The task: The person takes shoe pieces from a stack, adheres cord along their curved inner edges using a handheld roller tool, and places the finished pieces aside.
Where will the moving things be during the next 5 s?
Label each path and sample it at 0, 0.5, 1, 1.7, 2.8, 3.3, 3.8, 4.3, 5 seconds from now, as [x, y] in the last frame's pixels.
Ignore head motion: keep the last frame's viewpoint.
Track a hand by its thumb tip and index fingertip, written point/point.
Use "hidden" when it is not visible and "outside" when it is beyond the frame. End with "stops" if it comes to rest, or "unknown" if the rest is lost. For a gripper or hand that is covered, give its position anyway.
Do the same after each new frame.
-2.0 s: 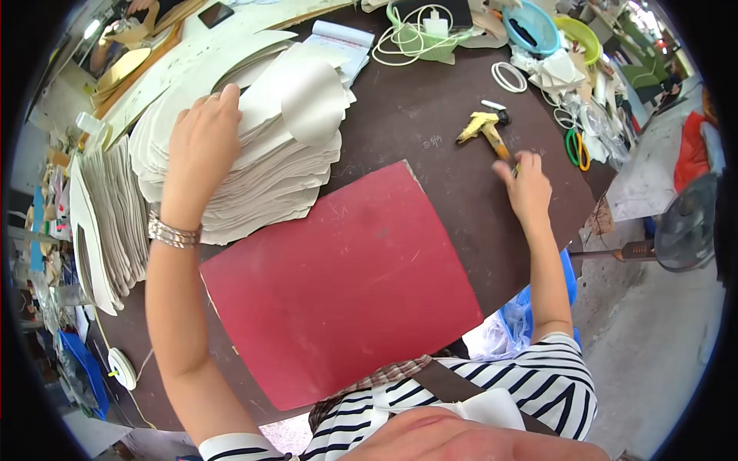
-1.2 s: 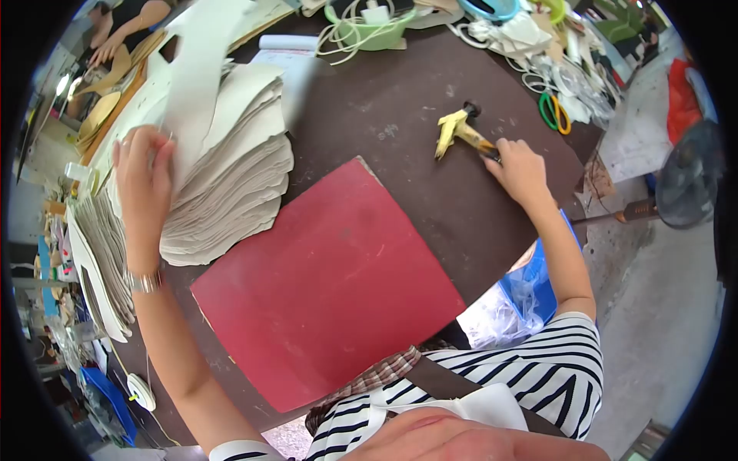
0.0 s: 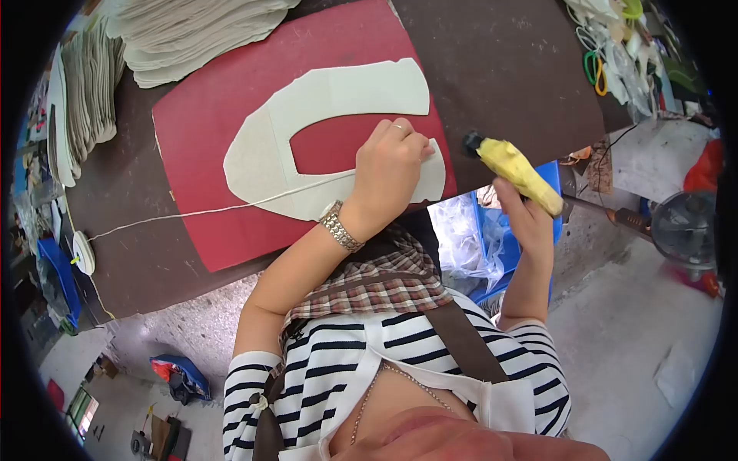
hammer with yellow-taped head: [513, 168] [473, 145] [459, 168] [456, 153] [452, 128] [411, 175] [390, 176] [431, 156] [410, 182]
white U-shaped shoe piece: [268, 150] [269, 168] [270, 171] [286, 174] [299, 156] [284, 142] [284, 182] [394, 188] [383, 202]
white cord: [236, 206] [229, 211] [219, 211] [216, 218] [200, 227] [193, 241] [193, 259] [201, 226] [203, 239]
left hand: [426, 149]/[421, 144] [406, 167]/[405, 149] [393, 185]/[407, 160] [394, 184]/[402, 155] [363, 183]/[369, 169] [332, 186]/[337, 165] [333, 213]/[341, 197] [367, 187]/[373, 164] [352, 194]/[354, 177]
right hand: [488, 183]/[491, 165] [452, 160]/[460, 148] [431, 187]/[446, 156] [428, 168]/[437, 153] [410, 153]/[418, 145] [391, 187]/[395, 171] [372, 203]/[375, 174] [416, 172]/[410, 145] [391, 204]/[402, 181]

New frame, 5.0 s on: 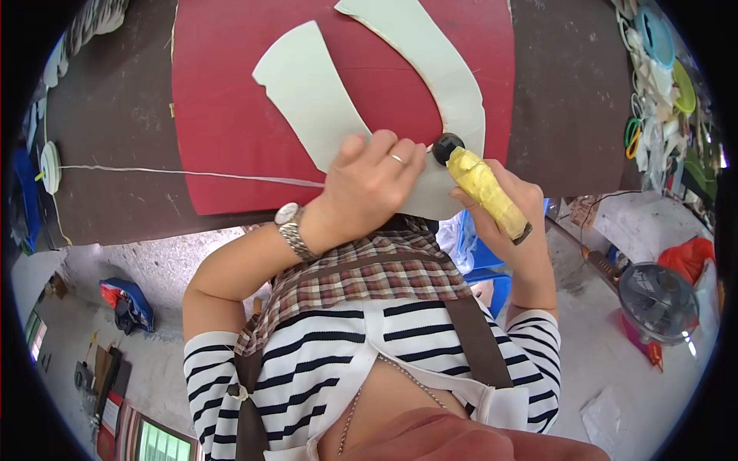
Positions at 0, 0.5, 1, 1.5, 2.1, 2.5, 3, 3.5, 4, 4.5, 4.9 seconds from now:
hammer with yellow-taped head: [481, 184] [468, 192] [471, 200] [533, 135] [565, 95] [538, 103] [525, 117] [444, 136] [391, 152] [357, 146] [586, 115]
white U-shaped shoe piece: [438, 190] [426, 190] [427, 200] [479, 93] [502, 65] [509, 69] [499, 64] [492, 51] [487, 48] [482, 46] [492, 55]
white cord: [202, 174] [188, 176] [147, 160] [159, 133] [218, 81] [219, 99] [199, 122] [166, 137] [153, 151] [140, 151] [146, 149]
left hand: [405, 169]/[415, 153] [399, 170]/[404, 161] [362, 189]/[382, 173] [404, 129]/[426, 112] [446, 111]/[470, 93] [437, 126]/[462, 98] [393, 146]/[422, 116] [361, 150]/[381, 116] [324, 167]/[338, 134] [297, 160]/[313, 136] [313, 138]/[324, 125]
right hand: [453, 198]/[473, 180] [439, 204]/[457, 178] [438, 219]/[455, 189] [495, 146]/[500, 128] [524, 113]/[534, 94] [503, 120]/[515, 106] [477, 134]/[491, 112] [425, 156]/[433, 126] [395, 176]/[386, 138] [358, 159]/[358, 131] [578, 117]/[593, 114]

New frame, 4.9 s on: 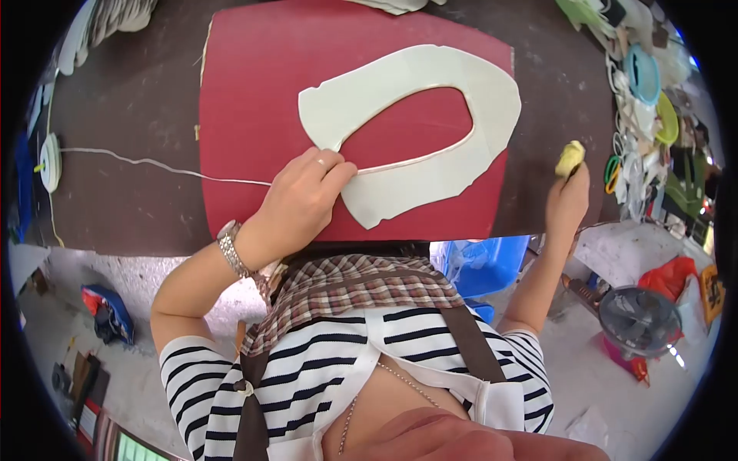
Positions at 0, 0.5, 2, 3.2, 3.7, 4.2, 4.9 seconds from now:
hammer with yellow-taped head: [570, 164] [596, 188] [591, 173] [529, 135] [533, 81] [528, 113] [488, 122]
white U-shaped shoe piece: [492, 109] [538, 131] [589, 121] stops
white U-shaped shoe piece: hidden hidden hidden [326, 76] [327, 87] [319, 92] [305, 113]
white cord: [173, 169] [187, 135] [98, 53] [222, 90] [243, 107] [224, 118] [203, 143]
left hand: [337, 180]/[349, 170] [382, 145]/[387, 132] outside [483, 86]/[479, 83] [458, 106]/[463, 87] [446, 122]/[458, 95] [405, 147]/[418, 117]
right hand: [562, 165]/[576, 160] [403, 160]/[429, 151] [584, 178]/[582, 182] [510, 147]/[508, 131] [503, 89]/[511, 88] [501, 116]/[512, 95] [465, 134]/[471, 115]

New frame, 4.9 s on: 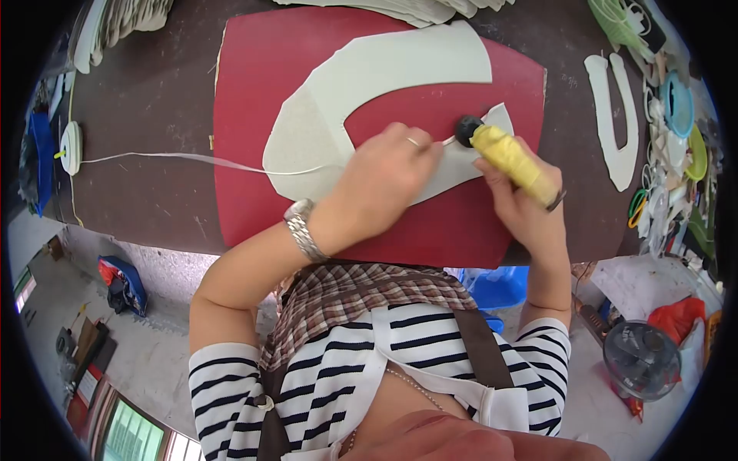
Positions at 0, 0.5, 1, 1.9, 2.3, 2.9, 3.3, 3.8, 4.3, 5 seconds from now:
hammer with yellow-taped head: [509, 158] [477, 180] [434, 208] [402, 229] [421, 207] [448, 229] [439, 240] [419, 248] [400, 253] [388, 269]
white U-shaped shoe piece: [317, 133] [302, 152] [290, 166] [267, 156] [292, 173] [401, 233] [392, 245] [381, 244] [369, 247] [382, 213]
white cord: [213, 160] [195, 178] [181, 188] [163, 186] [180, 189] [198, 179] [197, 188] [193, 187] [179, 194] [161, 185]
left hand: [419, 175]/[435, 145] [377, 199]/[398, 173] [349, 219]/[364, 199] [311, 214]/[321, 203] [345, 220]/[352, 195] [373, 229]/[382, 208] [361, 231]/[374, 208] [348, 233]/[358, 211] [339, 234]/[347, 223] [302, 239]/[320, 227]
right hand: [482, 168]/[491, 149] [443, 191]/[454, 170] [399, 219]/[413, 204] [357, 241]/[361, 216] [385, 219]/[401, 197] [416, 237]/[427, 208] [422, 255]/[425, 218] [396, 262]/[402, 226] [375, 258]/[387, 238] [366, 287]/[371, 247]

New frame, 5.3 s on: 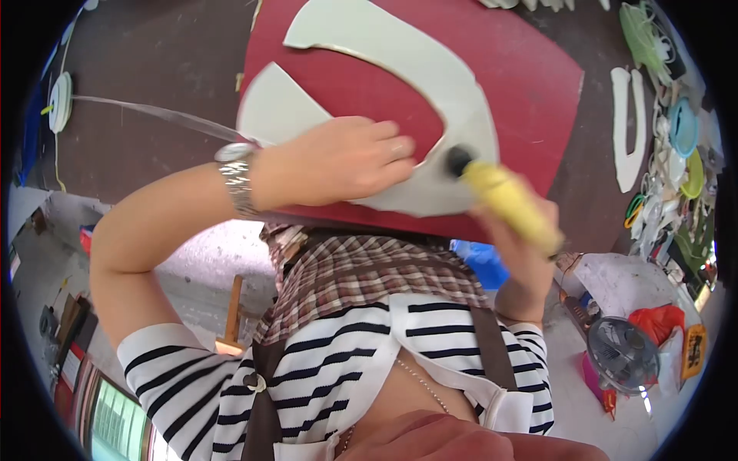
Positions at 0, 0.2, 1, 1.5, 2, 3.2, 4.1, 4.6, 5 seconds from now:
hammer with yellow-taped head: [505, 196] [579, 165] [569, 182] [565, 186] [562, 191] [495, 182] [442, 185] [609, 204] [609, 204]
white U-shaped shoe piece: [465, 138] [539, 101] [535, 110] [552, 116] [548, 120] [542, 94] [532, 94] [593, 129] [581, 138]
white cord: [167, 114] [246, 79] [302, 70] [301, 74] [285, 84] [213, 74] [199, 71] [258, 86] [281, 87]
left hand: [372, 178]/[397, 166] [493, 141]/[522, 121] [482, 163]/[511, 140] [489, 162]/[517, 154] [467, 163]/[497, 148] [396, 174]/[421, 143] [336, 152]/[360, 138] [486, 149]/[497, 147] [485, 151]/[489, 147]
right hand: [466, 207]/[482, 183] [553, 161]/[560, 151] [548, 178]/[560, 162] [541, 181]/[553, 171] [537, 186]/[546, 174] [467, 183]/[479, 169] [428, 202]/[432, 164] [580, 173]/[580, 165] [478, 154]/[496, 152]

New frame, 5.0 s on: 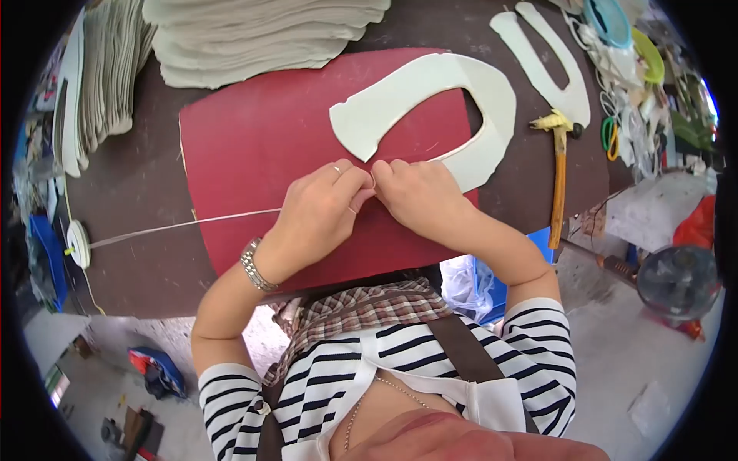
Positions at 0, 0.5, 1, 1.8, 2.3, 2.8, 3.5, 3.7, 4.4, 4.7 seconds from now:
hammer with yellow-taped head: [559, 156] [559, 156] [559, 156] [560, 139] [566, 168] [486, 192] [478, 133] [475, 140] [438, 193] [427, 202]
white U-shaped shoe piece: [494, 109] [566, 71] [571, 92] stops
white U-shaped shoe piece: hidden hidden outside outside [245, 52] [292, 180] [289, 182] [290, 186] [277, 208] [275, 216]
white cord: [196, 221] [188, 214] [173, 194] [98, 176] [118, 204] [207, 242] [230, 195] [231, 196] [209, 229] [207, 242]
small metal snips: [374, 181] [328, 194] [277, 211] hidden hidden hidden hidden hidden hidden hidden
left hand: [364, 190]/[360, 186] [352, 163]/[348, 160] [379, 131]/[374, 119] outside [309, 124]/[317, 120] [414, 179]/[410, 172] [414, 177]/[418, 151] [410, 183]/[416, 154] [377, 215]/[385, 186] [363, 234]/[375, 206]
right hand: [378, 190]/[393, 180] [569, 50]/[587, 52] [308, 219]/[270, 193] [558, 149]/[575, 156] [545, 164]/[550, 155] [465, 204]/[472, 183] [450, 144]/[459, 131] [443, 159]/[454, 140] [418, 204]/[429, 185] [404, 217]/[415, 196]

